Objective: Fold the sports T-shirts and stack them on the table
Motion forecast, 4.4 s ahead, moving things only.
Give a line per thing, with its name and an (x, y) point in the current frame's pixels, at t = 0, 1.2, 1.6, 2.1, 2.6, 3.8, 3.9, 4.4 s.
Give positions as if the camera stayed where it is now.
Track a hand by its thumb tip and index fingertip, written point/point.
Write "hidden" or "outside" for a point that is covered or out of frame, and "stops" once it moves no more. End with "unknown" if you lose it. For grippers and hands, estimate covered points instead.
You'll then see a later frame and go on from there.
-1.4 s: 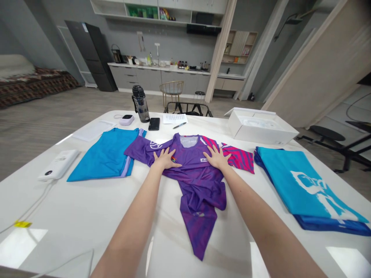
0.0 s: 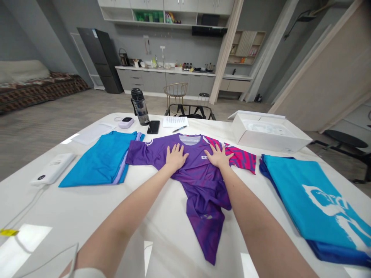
purple sports T-shirt with pink-striped sleeve: (196, 176) (193, 173) (188, 186) (184, 201) (183, 199) (194, 210) (194, 209) (191, 200)
left hand: (187, 153)/(183, 146) (203, 191)/(211, 181) (188, 236)/(199, 236) (131, 263)/(140, 267) (166, 261)/(169, 242) (182, 253)/(179, 219) (187, 221)/(183, 196) (176, 195)/(166, 178)
right hand: (206, 149)/(211, 144) (217, 198)/(218, 196) (208, 241)/(207, 232) (215, 249)/(209, 238) (219, 256)/(216, 240) (214, 255)/(215, 222) (205, 233)/(205, 207) (206, 197)/(212, 181)

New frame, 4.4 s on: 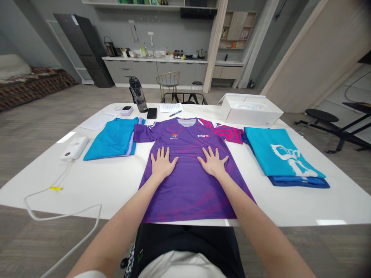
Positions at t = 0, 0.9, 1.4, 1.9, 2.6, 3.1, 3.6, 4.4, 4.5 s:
purple sports T-shirt with pink-striped sleeve: (188, 161) (188, 160) (190, 159) (195, 159) (197, 157) (197, 152) (189, 153) (179, 153) (178, 154)
left hand: (177, 157)/(168, 148) (177, 156)/(168, 148) (181, 156)/(174, 146) (188, 131)/(188, 126) (203, 120)/(203, 119) (201, 119)/(202, 118) unknown

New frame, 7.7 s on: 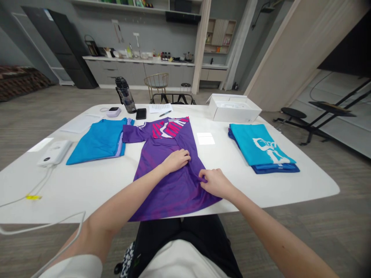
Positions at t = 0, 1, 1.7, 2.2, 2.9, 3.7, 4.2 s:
purple sports T-shirt with pink-striped sleeve: (169, 161) (168, 164) (171, 163) (171, 161) (168, 159) (165, 152) (167, 145)
left hand: (187, 161)/(189, 161) (181, 207)/(186, 206) (190, 203)/(193, 191) (185, 185)/(189, 170) (137, 126)/(139, 125) (128, 124)/(122, 125) (153, 104)/(154, 109)
right hand: (203, 182)/(201, 180) (212, 206)/(206, 199) (207, 205)/(210, 203) (196, 175)/(200, 177) (165, 130)/(162, 131) (149, 122)/(149, 123) (158, 114)/(157, 115)

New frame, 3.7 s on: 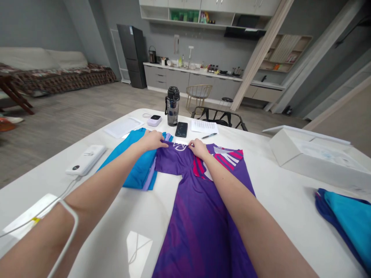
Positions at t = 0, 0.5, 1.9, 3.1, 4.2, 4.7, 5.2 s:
purple sports T-shirt with pink-striped sleeve: (203, 201) (217, 206) (220, 208) (226, 231) (234, 254) (242, 259) (245, 267)
left hand: (168, 146)/(161, 146) (220, 142)/(215, 146) (210, 144)/(208, 145) (231, 208)/(227, 190) (207, 251)/(200, 245) outside outside
right hand: (189, 146)/(189, 147) (207, 142)/(205, 142) (247, 164)/(248, 166) (236, 202)/(233, 189) (210, 228)/(205, 220) (230, 241)/(223, 233) (227, 252)/(219, 247)

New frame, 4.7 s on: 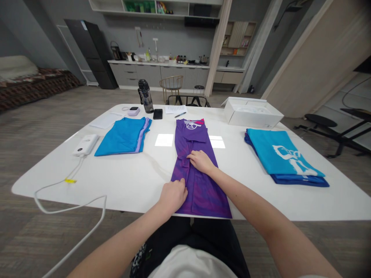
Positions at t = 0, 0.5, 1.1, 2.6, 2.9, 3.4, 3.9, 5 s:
left hand: (184, 187)/(182, 186) (184, 186)/(179, 191) (198, 191)/(194, 193) (193, 137)/(193, 137) (193, 137)/(193, 138) (194, 136)/(193, 137) (192, 132)/(191, 128) (178, 120)/(177, 120)
right hand: (191, 159)/(188, 159) (188, 163)/(185, 163) (195, 163)/(192, 165) (204, 128)/(205, 128) (205, 127)/(206, 128) (206, 123)/(206, 125) (203, 122)/(203, 123) (204, 122)/(204, 122)

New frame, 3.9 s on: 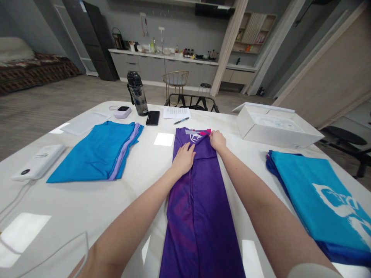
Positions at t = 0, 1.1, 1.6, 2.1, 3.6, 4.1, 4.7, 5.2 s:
purple sports T-shirt with pink-striped sleeve: (197, 187) (196, 181) (196, 188) (199, 201) (202, 220) (205, 211) (200, 183) (197, 164)
left hand: (194, 152)/(194, 144) (177, 129)/(176, 129) (191, 159)/(194, 150) (193, 215)/(194, 195) outside (183, 227)/(185, 217) (191, 175)/(190, 170) (184, 142)/(188, 142)
right hand: (211, 135)/(211, 135) (212, 134)/(211, 134) (199, 149)/(198, 144) (199, 201)/(194, 188) outside (237, 231)/(231, 220) (219, 177)/(215, 175) (214, 143)/(210, 141)

